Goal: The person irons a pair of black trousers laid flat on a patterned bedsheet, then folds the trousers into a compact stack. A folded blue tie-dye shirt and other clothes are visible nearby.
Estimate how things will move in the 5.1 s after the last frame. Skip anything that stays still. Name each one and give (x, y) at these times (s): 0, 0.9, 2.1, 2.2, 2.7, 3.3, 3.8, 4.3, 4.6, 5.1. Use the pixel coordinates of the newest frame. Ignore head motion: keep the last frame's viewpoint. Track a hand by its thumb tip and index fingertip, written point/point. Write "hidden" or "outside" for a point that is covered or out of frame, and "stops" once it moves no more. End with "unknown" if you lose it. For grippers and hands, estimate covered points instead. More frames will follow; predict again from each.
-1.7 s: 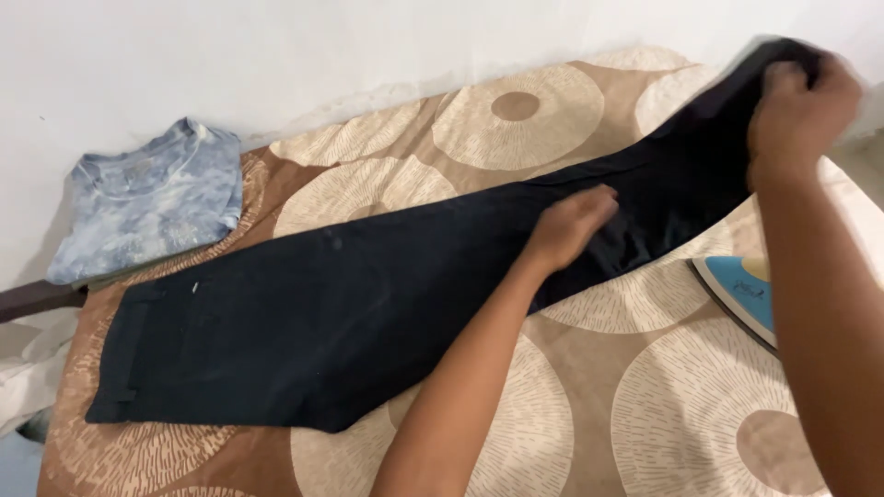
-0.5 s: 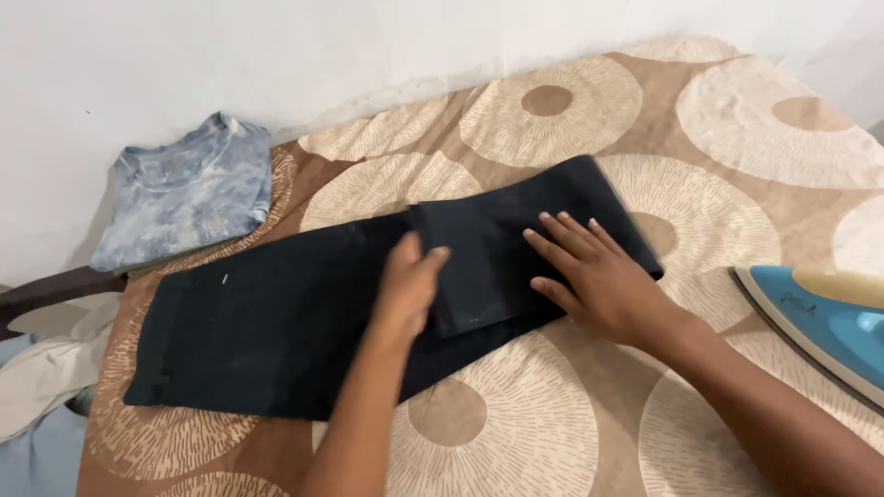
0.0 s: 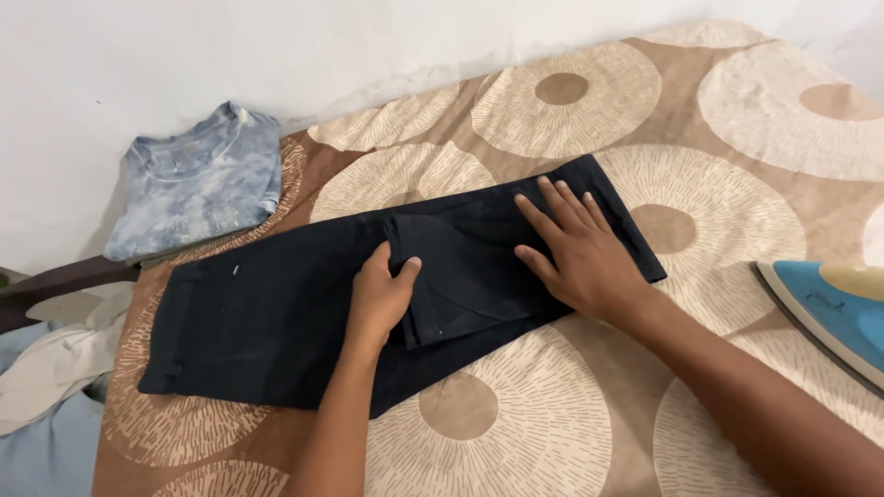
black trousers: (394, 286) (393, 293) (399, 293) (400, 292) (397, 294) (402, 297) (333, 306) (335, 310) (364, 300) (389, 301)
left hand: (417, 259)/(408, 245) (501, 281)/(476, 242) (524, 277)/(466, 241) (523, 273)/(467, 238) (511, 233)/(502, 229) (571, 326)/(486, 260) (475, 300)/(480, 297) (458, 301)/(452, 304) (480, 291)/(477, 282) (444, 314)/(466, 305)
right hand: (520, 255)/(524, 201) (503, 230)/(495, 199) (653, 206)/(658, 187) (645, 210)/(650, 189) (587, 258)/(588, 203) (588, 200)/(597, 172) (310, 299)/(310, 259) (399, 235)/(390, 200) (445, 228)/(444, 183) (467, 249)/(458, 204)

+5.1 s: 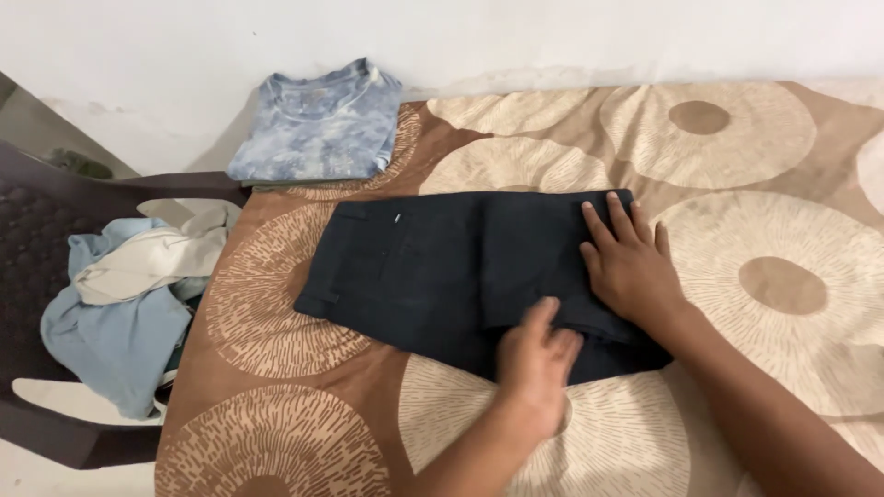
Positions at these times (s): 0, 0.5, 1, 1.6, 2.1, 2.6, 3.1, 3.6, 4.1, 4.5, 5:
black trousers: (490, 280) (495, 276) (494, 278) (553, 262) (572, 274) (562, 281) (566, 274) (567, 266) (568, 268) (570, 271) (559, 274)
left hand: (548, 307)/(561, 306) (491, 292)/(482, 278) (374, 267)/(332, 256) (560, 231)/(556, 195) (624, 257)/(609, 240) (545, 259)/(538, 212) (537, 324)/(549, 284) (527, 327)/(538, 282) (512, 331)/(537, 304) (508, 353)/(540, 323) (539, 303)/(531, 258)
right hand: (584, 251)/(586, 205) (565, 288)/(564, 237) (505, 268)/(503, 215) (539, 249)/(533, 227) (614, 229)/(632, 186) (599, 256)/(605, 205) (554, 391)/(553, 357) (571, 344)/(579, 332) (548, 383)/(543, 339) (637, 368)/(629, 341) (593, 312)/(594, 262)

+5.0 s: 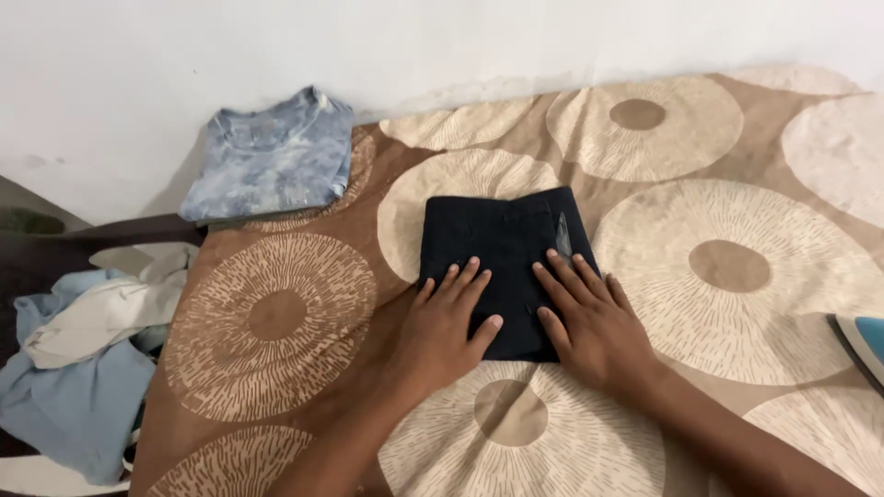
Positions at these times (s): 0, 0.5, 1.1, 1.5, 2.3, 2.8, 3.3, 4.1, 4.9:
black trousers: (508, 279) (514, 270) (495, 193) (532, 280) (530, 283) (540, 288) (536, 284) (550, 282) (550, 278)
left hand: (492, 311)/(481, 266) (487, 241)/(467, 202) (456, 200)/(431, 158) (559, 351)/(570, 315) (455, 308)/(430, 296) (434, 298)/(428, 310) (442, 297)/(430, 316) (501, 244)/(482, 207) (477, 244)/(473, 275)
right hand: (545, 312)/(541, 262) (512, 246)/(521, 200) (556, 167)/(554, 137) (652, 207)/(639, 180) (484, 206)/(471, 183) (441, 214)/(461, 210) (429, 226)/(461, 227) (522, 239)/(522, 202) (639, 281)/(639, 297)

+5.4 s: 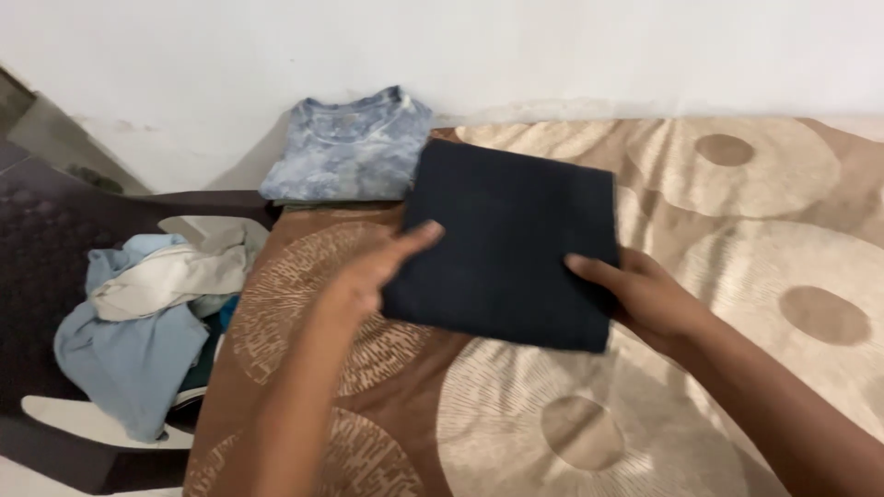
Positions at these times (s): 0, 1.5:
black trousers: (507, 246) (357, 134)
left hand: (437, 231)/(435, 240) (343, 146)/(325, 127)
right hand: (574, 258)/(572, 265) (370, 155)/(391, 123)

